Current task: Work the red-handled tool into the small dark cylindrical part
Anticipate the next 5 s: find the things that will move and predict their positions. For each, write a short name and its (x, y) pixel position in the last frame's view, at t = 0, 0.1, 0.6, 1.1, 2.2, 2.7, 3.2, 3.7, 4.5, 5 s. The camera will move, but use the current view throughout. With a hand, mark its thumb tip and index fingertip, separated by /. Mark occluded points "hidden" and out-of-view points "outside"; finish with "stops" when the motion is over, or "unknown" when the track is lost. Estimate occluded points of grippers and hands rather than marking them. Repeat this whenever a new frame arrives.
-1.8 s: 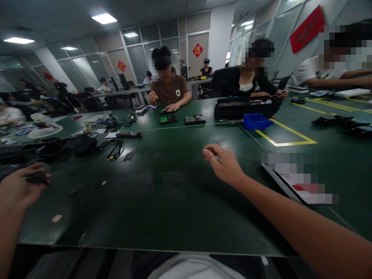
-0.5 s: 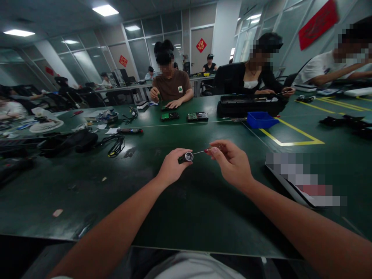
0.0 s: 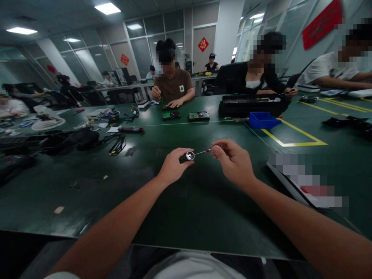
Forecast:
right hand: (214, 147)/(211, 146) (213, 148)/(211, 147) (207, 152)/(210, 152) (209, 155)/(205, 151) (209, 152)/(206, 152) (210, 152)/(206, 150) (212, 150)/(207, 148) (219, 141)/(216, 147) (214, 143)/(214, 148) (216, 140)/(222, 152)

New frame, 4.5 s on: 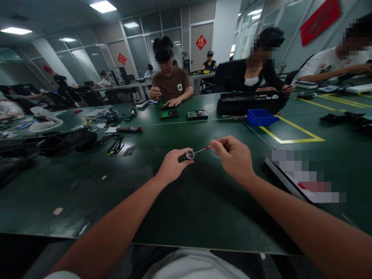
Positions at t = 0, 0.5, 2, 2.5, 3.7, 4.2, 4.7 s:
small dark cylindrical housing: (187, 156) (187, 157) (185, 155) (186, 156) (186, 156) (185, 154) (182, 150)
small round silver insert: (191, 155) (192, 156) (189, 153) (191, 155) (190, 156) (189, 154) (191, 182)
left hand: (191, 161)/(192, 150) (193, 162)/(195, 151) (190, 160)/(192, 149) (191, 161)/(193, 150) (191, 162)/(193, 151) (190, 159)/(192, 148) (186, 155)/(186, 144)
right hand: (211, 141)/(212, 147) (213, 138)/(219, 150) (214, 140)/(209, 145) (216, 139)/(212, 143) (211, 146)/(209, 147) (217, 136)/(216, 142) (221, 136)/(216, 139)

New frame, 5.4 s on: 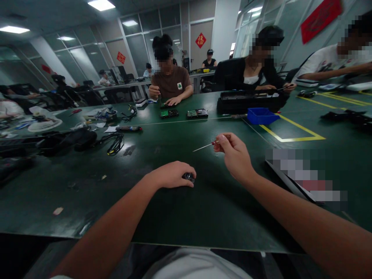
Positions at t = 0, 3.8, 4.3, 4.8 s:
small dark cylindrical housing: (188, 177) (63, 159) (162, 147) (183, 158)
small round silver insert: (192, 180) hidden hidden (184, 158)
left hand: (193, 187)/(196, 180) (75, 154)/(72, 149) (162, 146)/(164, 134) (185, 163)/(187, 149)
right hand: (219, 135)/(215, 140) (214, 136)/(211, 143) (210, 141)/(207, 142) (212, 140)/(208, 143)

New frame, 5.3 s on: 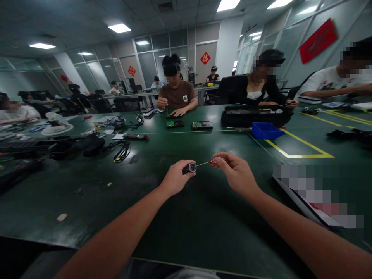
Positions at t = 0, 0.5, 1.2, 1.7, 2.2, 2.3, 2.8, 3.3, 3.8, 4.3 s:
right hand: (215, 157)/(212, 157) (211, 165)/(213, 166) (214, 166)/(206, 161) (214, 165)/(208, 160) (218, 156)/(214, 158) (221, 152)/(215, 158) (219, 154)/(214, 157) (213, 161)/(213, 162) (217, 160)/(212, 157) (221, 152)/(217, 156)

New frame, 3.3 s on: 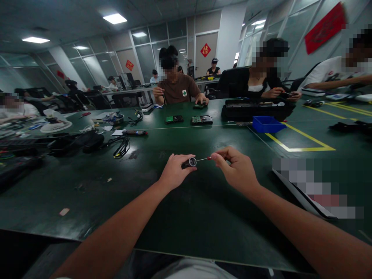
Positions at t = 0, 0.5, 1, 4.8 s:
red-handled screwdriver: (210, 158) (211, 158) (215, 155) (216, 152)
right hand: (213, 155)/(212, 157) (216, 154)/(212, 151) (221, 146)/(217, 151) (220, 145)/(217, 149)

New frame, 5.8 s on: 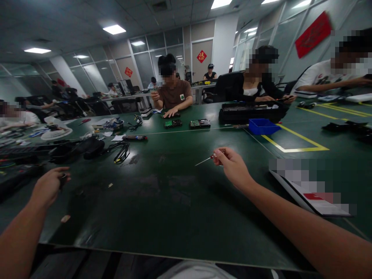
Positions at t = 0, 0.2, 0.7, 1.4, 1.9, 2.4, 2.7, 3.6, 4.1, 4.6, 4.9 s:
small dark cylindrical housing: (62, 180) (99, 166) (179, 156) (190, 166) (189, 163) (190, 165) (191, 166) (190, 164) (191, 166) (186, 162) (186, 164)
small round silver insert: hidden hidden hidden (194, 166) (193, 162) (194, 164) (195, 165) (194, 164) (195, 167) (196, 174) (196, 174)
left hand: (74, 174)/(73, 168) (104, 166)/(106, 160) (181, 157)/(187, 150) (196, 171)/(199, 162) (195, 169)/(197, 157) (196, 170)/(198, 159) (197, 171)/(199, 160) (195, 169)/(197, 158) (195, 171)/(198, 161) (192, 167)/(192, 156) (194, 167)/(191, 158)

